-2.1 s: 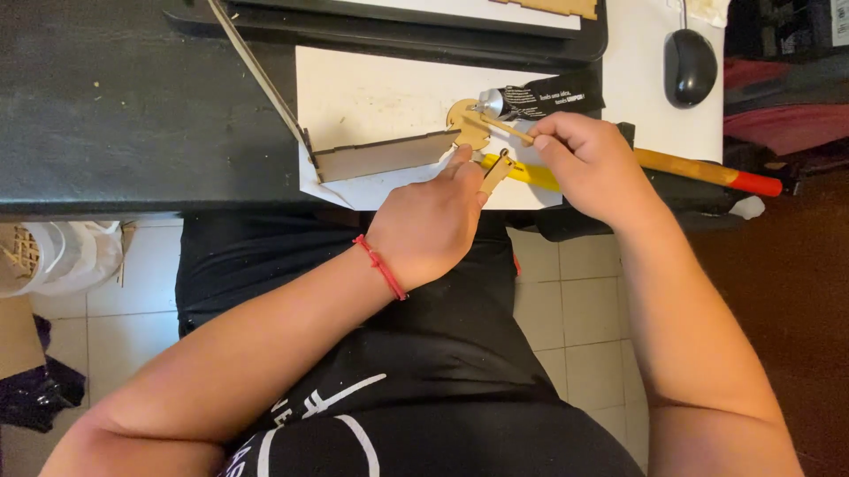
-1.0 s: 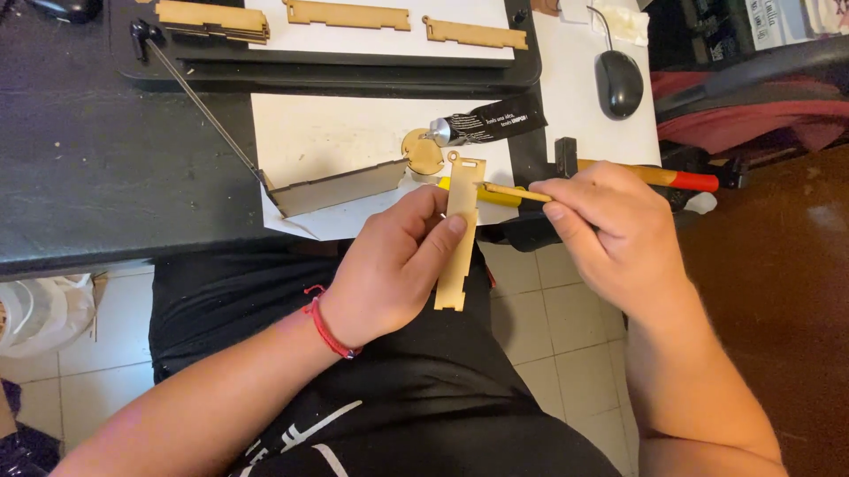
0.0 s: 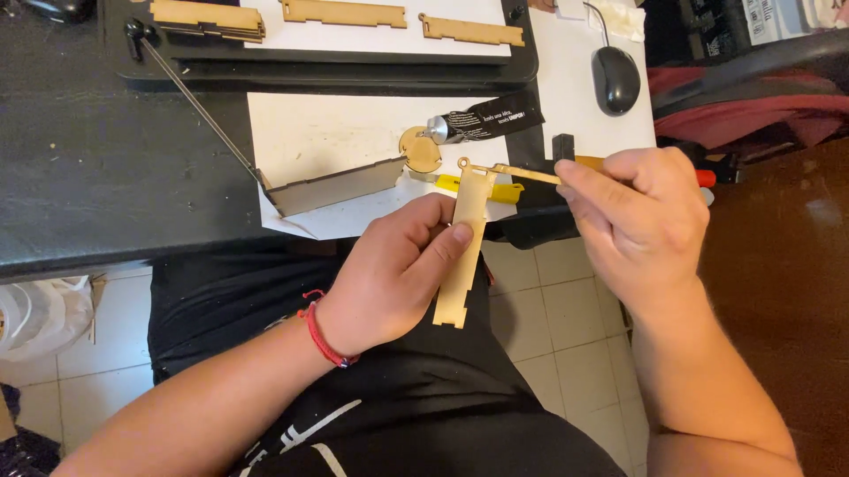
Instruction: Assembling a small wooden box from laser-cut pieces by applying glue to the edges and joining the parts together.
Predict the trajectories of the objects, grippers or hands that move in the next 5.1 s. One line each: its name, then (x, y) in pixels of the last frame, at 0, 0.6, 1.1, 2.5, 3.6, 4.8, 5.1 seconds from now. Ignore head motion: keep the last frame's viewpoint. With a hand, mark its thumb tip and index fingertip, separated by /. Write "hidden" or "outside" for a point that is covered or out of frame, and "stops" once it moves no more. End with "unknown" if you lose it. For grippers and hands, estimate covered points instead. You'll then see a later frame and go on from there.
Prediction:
notched wooden strip with loop and slot: (463, 246) (466, 247) (472, 261) (462, 239) (470, 233) (473, 238) (462, 231)
thin wooden glue applicator stick: (539, 176) (535, 205) (523, 228) (520, 231) (525, 245) (525, 235) (516, 270)
left hand: (462, 225)/(458, 251) (463, 232)/(450, 258) (474, 239)/(466, 270) (448, 233)/(460, 250) (461, 228)/(472, 243) (460, 233)/(474, 251) (451, 225)/(464, 238)
right hand: (569, 170)/(563, 170) (562, 193)/(556, 188) (536, 232)/(527, 217) (540, 235)/(526, 223) (547, 251)/(536, 249) (561, 240)/(546, 236) (544, 258)/(528, 250)

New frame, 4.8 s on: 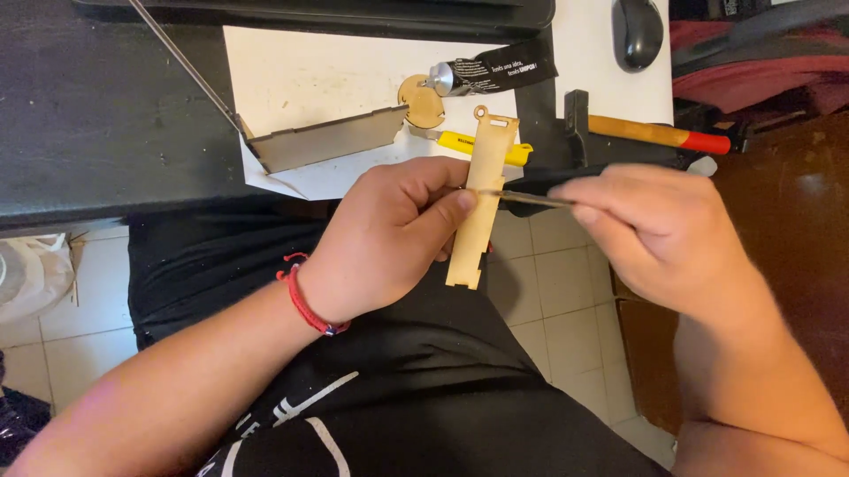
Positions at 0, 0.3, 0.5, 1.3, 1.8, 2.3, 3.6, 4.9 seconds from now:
notched wooden strip with loop and slot: (480, 200) (468, 193) (462, 209) (442, 195) (437, 200) (435, 202) (453, 170) (467, 185)
thin wooden glue applicator stick: (536, 199) (524, 236) (577, 156) (447, 112) (444, 110) (453, 104) (522, 182) (532, 176)
left hand: (466, 195)/(480, 215) (456, 186)/(469, 200) (446, 211)/(462, 215) (430, 198)/(432, 194) (423, 205)/(427, 191) (422, 207)/(424, 193) (441, 167)/(427, 196) (450, 183)/(439, 212)
right hand: (575, 205)/(559, 200) (555, 224)/(538, 215) (590, 165)/(577, 161) (477, 139)/(452, 137) (473, 139)/(449, 128) (477, 132)/(460, 118) (554, 184)/(541, 173) (557, 175)/(552, 169)

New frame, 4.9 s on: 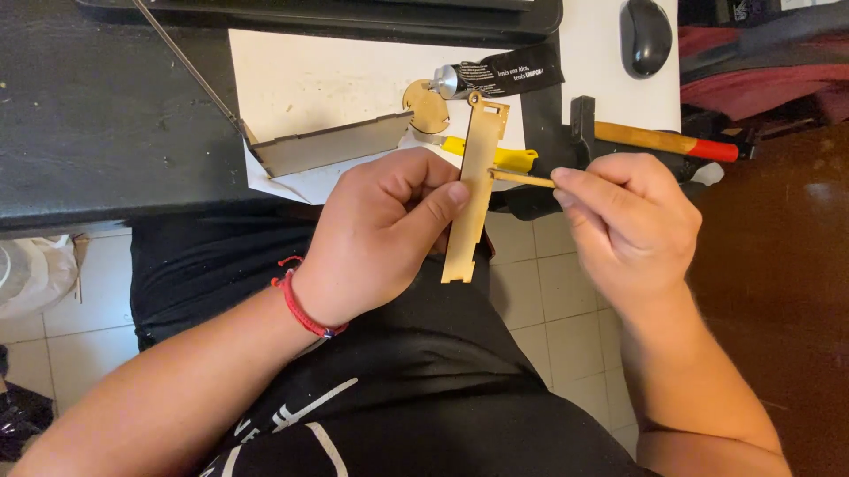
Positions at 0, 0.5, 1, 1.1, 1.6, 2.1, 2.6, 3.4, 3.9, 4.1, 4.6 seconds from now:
notched wooden strip with loop and slot: (474, 191) (474, 192) (481, 202) (479, 203) (471, 178) (465, 171) (470, 176) (475, 186) (478, 183) stops
thin wooden glue applicator stick: (539, 182) (529, 218) (536, 189) (529, 200) (518, 250) (523, 254) (521, 264) (515, 264) (513, 264) (520, 273) (524, 271)
left hand: (457, 188)/(445, 217) (460, 186)/(456, 216) (470, 189)/(479, 214) (470, 189)/(477, 217) (456, 171)/(442, 199) (448, 170)/(438, 186) (454, 173)/(444, 190) (460, 178)/(451, 198) stops
right hand: (564, 181)/(560, 175) (563, 209)/(552, 205) (555, 198)/(545, 185) (546, 211)/(535, 198) (538, 246)/(529, 240) (563, 240)/(544, 246) (560, 249)/(540, 255) (542, 256)/(532, 256) (543, 255)/(533, 258) (550, 268)/(541, 265) (552, 278)/(541, 270)

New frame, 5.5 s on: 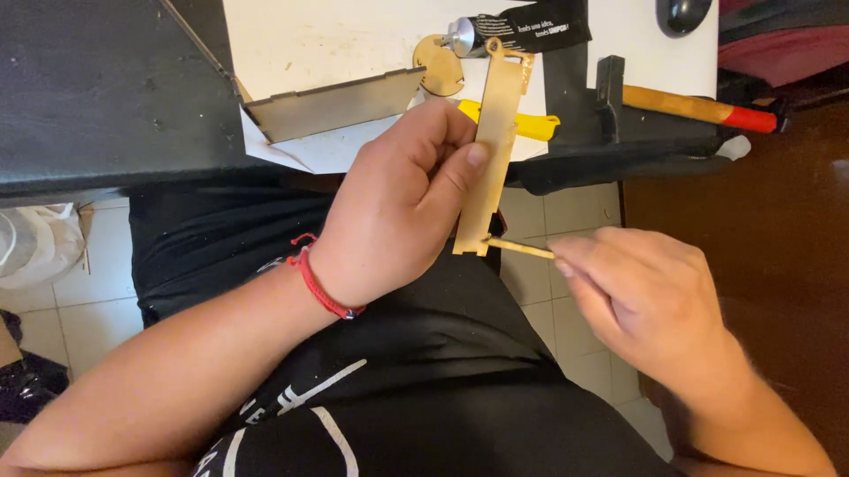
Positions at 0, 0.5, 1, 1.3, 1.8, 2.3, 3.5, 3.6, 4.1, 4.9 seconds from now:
notched wooden strip with loop and slot: (492, 151) (496, 169) (495, 165) (496, 173) (498, 176) (512, 199) (512, 197) (510, 194) (507, 196) (500, 191)
thin wooden glue applicator stick: (533, 250) (539, 251) (532, 274) (548, 236) (549, 237) (528, 263) (526, 258) (526, 261) (523, 280) (530, 255)
left hand: (475, 145)/(461, 167) (480, 157)/(472, 181) (480, 157)/(469, 182) (480, 165)/(470, 190) (484, 167)/(474, 193) (501, 183)/(508, 207) (502, 185)/(516, 207) (499, 180)/(511, 204) (494, 185)/(507, 206) (489, 183)/(501, 205)
right hand: (566, 258)/(558, 253) (569, 251)/(561, 243) (564, 269)/(557, 258) (578, 237)/(570, 229) (576, 240)/(571, 227) (540, 261)/(539, 251) (545, 255)/(548, 265) (540, 255)/(544, 268) (540, 278)/(546, 287) (544, 255)/(548, 257)

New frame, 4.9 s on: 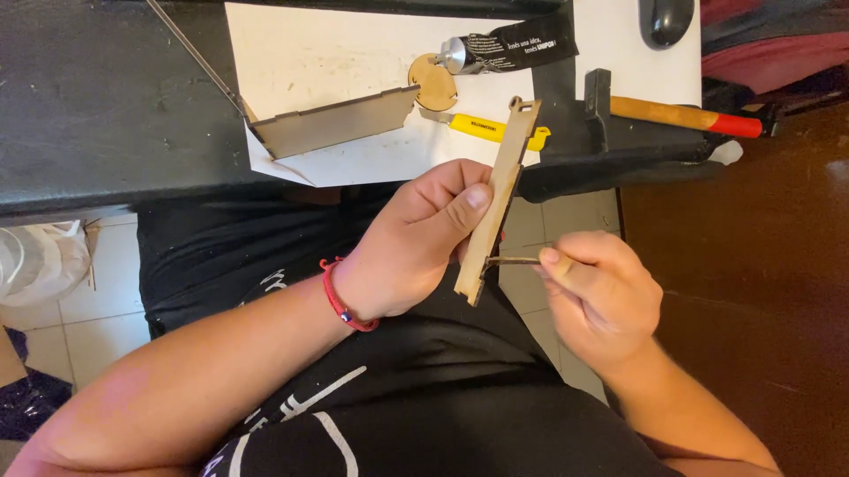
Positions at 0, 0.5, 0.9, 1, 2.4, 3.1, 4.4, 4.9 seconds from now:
notched wooden strip with loop and slot: (497, 200) (501, 202) (495, 198) (499, 210) (481, 222) (500, 230) (435, 196) (412, 155)
thin wooden glue applicator stick: (528, 261) (527, 265) (591, 246) (616, 210) (554, 200) (555, 206) (473, 82) (489, 92)
left hand: (486, 192)/(498, 213) (489, 191)/(498, 215) (482, 186)/(490, 207) (488, 194)/(497, 216) (474, 202)/(488, 215) (484, 217)/(494, 232) (431, 205)/(413, 215) (403, 176)/(390, 181)
right hand: (542, 261)/(546, 262) (542, 256)/(544, 266) (596, 245)/(604, 249) (622, 225)/(629, 218) (574, 208)/(568, 203) (576, 207)/(562, 203) (511, 92)/(489, 81) (503, 204)/(522, 222)

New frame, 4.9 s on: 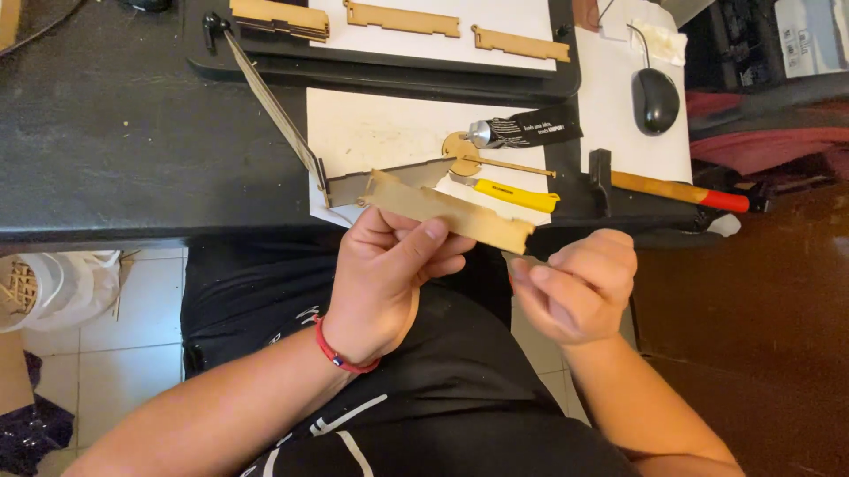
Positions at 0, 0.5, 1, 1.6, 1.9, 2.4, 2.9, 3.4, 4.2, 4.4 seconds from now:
notched wooden strip with loop and slot: (447, 212) (445, 216) (436, 246) (464, 242) (458, 248) (457, 251) (507, 145) (533, 102) (518, 112) (519, 112)
thin wooden glue applicator stick: (508, 166) (508, 166) (508, 166) (508, 166) (508, 166) (496, 164) (512, 160) (486, 168) stops
left hand: (440, 228)/(428, 231) (435, 234)/(433, 226) (435, 255)/(439, 248) (462, 247)/(457, 249) (456, 252)/(458, 243) (456, 253)/(459, 248) (503, 164)/(485, 164) (526, 86)/(506, 108) (508, 106)/(506, 121) (525, 96)/(511, 112)
right hand: (519, 256)/(536, 270) (524, 242)/(524, 251) (526, 156)/(523, 123) (519, 147)/(497, 127) (516, 150)/(499, 123) (508, 171)/(502, 165) (528, 172)/(521, 177) (496, 193)/(484, 199) (495, 188)/(480, 189) (494, 188)/(480, 190)

